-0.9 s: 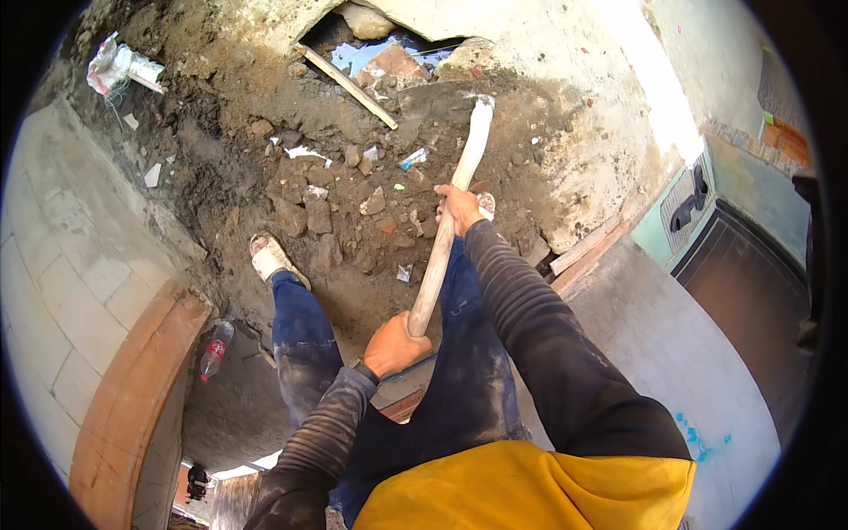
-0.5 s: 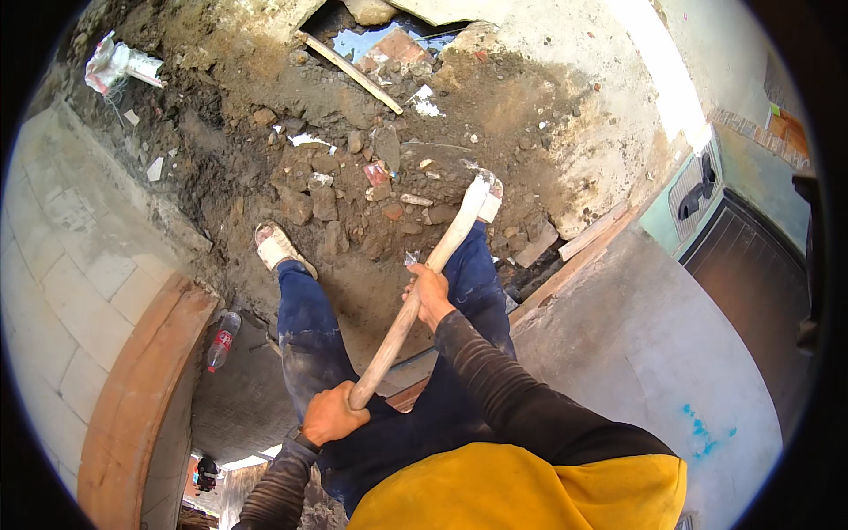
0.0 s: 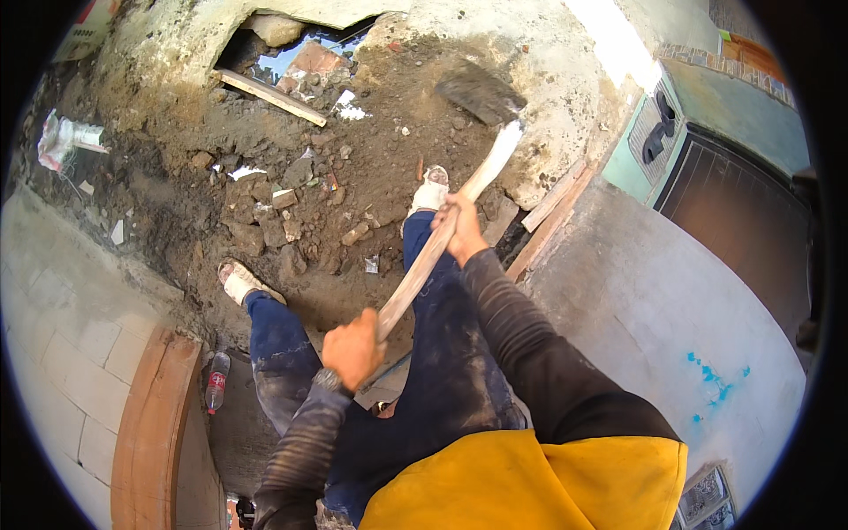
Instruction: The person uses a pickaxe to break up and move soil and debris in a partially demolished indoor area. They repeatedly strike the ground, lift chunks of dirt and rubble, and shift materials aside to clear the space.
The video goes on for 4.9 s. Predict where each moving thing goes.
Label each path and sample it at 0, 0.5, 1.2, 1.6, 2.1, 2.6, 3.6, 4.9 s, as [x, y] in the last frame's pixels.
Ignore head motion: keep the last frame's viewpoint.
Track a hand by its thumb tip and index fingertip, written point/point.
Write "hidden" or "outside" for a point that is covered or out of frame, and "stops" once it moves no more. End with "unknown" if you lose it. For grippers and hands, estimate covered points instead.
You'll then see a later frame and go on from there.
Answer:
wooden-handled hoe (pickaxe): [454, 212] [355, 273] [284, 364] [290, 374] [351, 348] [197, 307] [275, 324] [323, 337]
left hand: [383, 344]/[369, 328] [309, 400]/[295, 384] [255, 474]/[246, 449] [233, 486]/[222, 464] [254, 403]/[250, 382] [128, 390]/[124, 378] [167, 379]/[165, 364] [222, 393]/[217, 376]
right hand: [447, 194]/[447, 201] [348, 253]/[352, 257] [308, 307]/[316, 311] [288, 351]/[292, 352] [356, 318]/[356, 321] [190, 291]/[194, 294] [269, 303]/[270, 305] [329, 304]/[328, 306]

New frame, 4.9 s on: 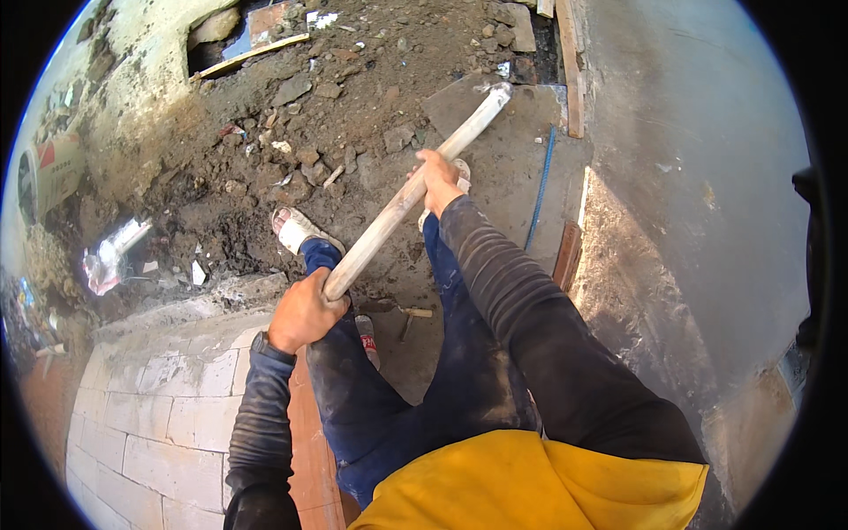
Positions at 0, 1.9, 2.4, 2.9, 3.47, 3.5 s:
wooden-handled hoe (pickaxe): [427, 175] [238, 271] [458, 223] [465, 209] [464, 245] [463, 250]
left hand: [343, 303]/[330, 287] [217, 397]/[206, 382] [236, 429]/[234, 390] [181, 386]/[187, 380] [166, 383]/[174, 381] [167, 380]/[175, 379]
right hand: [417, 153]/[418, 160] [253, 221]/[262, 226] [435, 162]/[447, 166] [437, 211]/[450, 214] [449, 279]/[459, 273] [450, 286]/[460, 279]

